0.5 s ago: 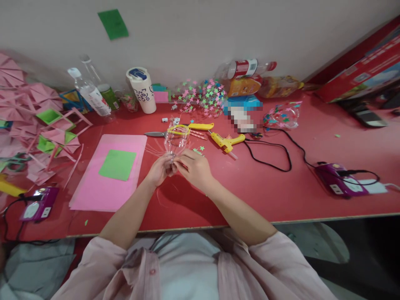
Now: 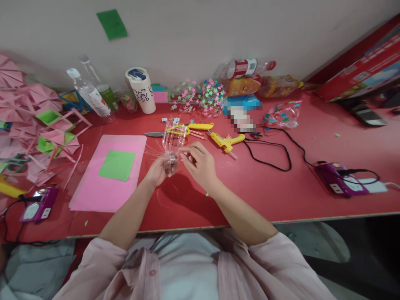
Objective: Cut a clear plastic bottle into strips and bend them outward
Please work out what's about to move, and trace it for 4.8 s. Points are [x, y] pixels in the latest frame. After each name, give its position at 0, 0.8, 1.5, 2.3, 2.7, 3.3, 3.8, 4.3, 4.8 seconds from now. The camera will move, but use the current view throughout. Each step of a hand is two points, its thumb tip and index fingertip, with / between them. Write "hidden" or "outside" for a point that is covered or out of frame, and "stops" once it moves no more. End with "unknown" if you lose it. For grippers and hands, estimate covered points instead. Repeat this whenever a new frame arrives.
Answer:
clear plastic bottle top cut into strips: [172, 156] [174, 158] [173, 157] [175, 157] [174, 156] [172, 156] [164, 151] [160, 145] [162, 141]
left hand: [172, 156]/[176, 157] [175, 157]/[176, 162] [174, 155]/[176, 162] [173, 152]/[177, 162] [172, 154]/[177, 161] [170, 153]/[174, 161] [169, 156]/[167, 146] [165, 151]/[164, 141] [168, 146]/[166, 136]
right hand: [183, 153]/[177, 152] [183, 153]/[178, 151] [184, 152]/[180, 151] [182, 153]/[177, 153] [182, 154]/[177, 153] [180, 157]/[175, 154] [196, 160]/[184, 159] [190, 148]/[183, 149] [182, 148]/[177, 148]

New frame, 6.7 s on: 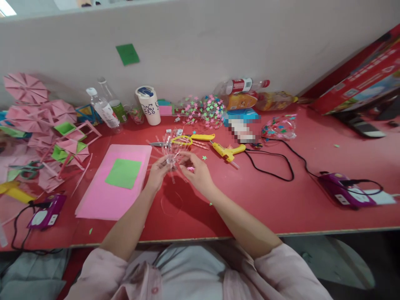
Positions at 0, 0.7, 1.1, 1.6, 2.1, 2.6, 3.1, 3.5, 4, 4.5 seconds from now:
right hand: [182, 166]/[177, 154] [182, 167]/[180, 167] [182, 164]/[177, 166] [182, 165]/[176, 166] [178, 168]/[173, 170] [179, 166]/[175, 168] [187, 161]/[181, 162] [184, 163]/[178, 161] [181, 165]/[179, 167] [179, 166]/[176, 167]

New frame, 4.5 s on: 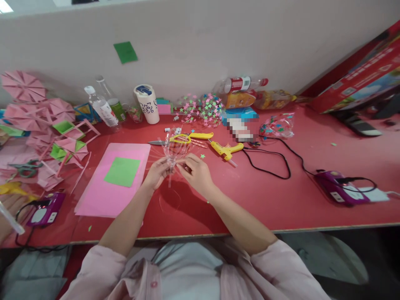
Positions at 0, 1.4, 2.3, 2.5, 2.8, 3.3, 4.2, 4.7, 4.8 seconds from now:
left hand: [173, 162]/[173, 158] [169, 158]/[166, 154] [173, 161]/[173, 158] [172, 159]/[172, 157] [171, 159]/[171, 157] [172, 159]/[173, 158] [164, 155]/[165, 154] [168, 158]/[169, 157] [168, 159]/[169, 157]
right hand: [178, 164]/[174, 165] [197, 156]/[189, 155] [183, 160]/[180, 157] [181, 162]/[178, 164] [177, 165]/[175, 165] [175, 166]/[173, 170] [184, 162]/[179, 163] [182, 162]/[177, 161] [182, 163]/[178, 160]

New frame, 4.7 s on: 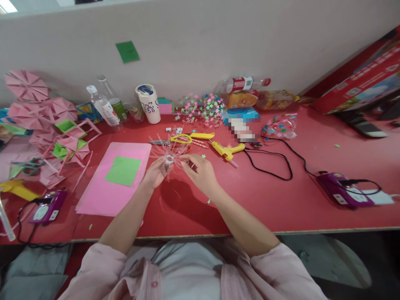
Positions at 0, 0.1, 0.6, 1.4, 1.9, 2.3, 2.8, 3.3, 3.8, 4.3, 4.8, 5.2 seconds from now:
right hand: [183, 162]/[178, 161] [182, 163]/[178, 159] [180, 164]/[179, 157] [177, 171]/[169, 169] [170, 172]/[167, 177] [167, 178]/[167, 174] [180, 164]/[175, 165] [179, 165]/[176, 164] [176, 167]/[172, 168] [174, 171]/[169, 172] [175, 168]/[172, 168] [174, 176]/[171, 176]

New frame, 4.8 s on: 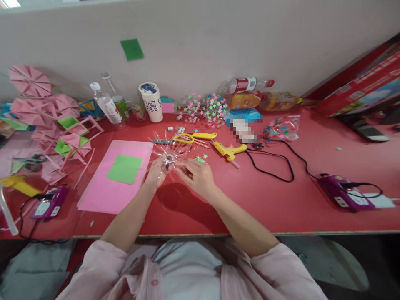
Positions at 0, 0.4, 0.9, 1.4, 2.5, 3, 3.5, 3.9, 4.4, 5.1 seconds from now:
right hand: [178, 167]/[174, 167] [177, 175]/[174, 175] [172, 174]/[167, 175] [169, 176]/[166, 179] [182, 163]/[179, 163] [180, 164]/[177, 166] [175, 168]/[173, 171] [178, 165]/[174, 167] [181, 165]/[177, 165] [184, 161]/[180, 160]

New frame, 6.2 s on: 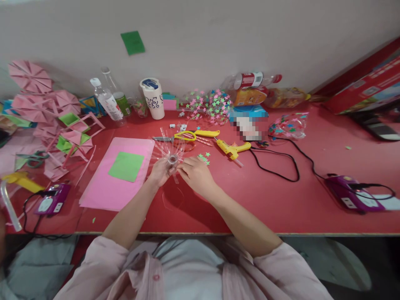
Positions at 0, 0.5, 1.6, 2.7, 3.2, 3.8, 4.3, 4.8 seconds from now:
right hand: [177, 167]/[177, 171] [179, 165]/[177, 167] [185, 161]/[180, 159] [176, 170]/[177, 174] [177, 168]/[176, 169] [184, 162]/[179, 162] [183, 163]/[178, 162] [176, 169]/[176, 172]

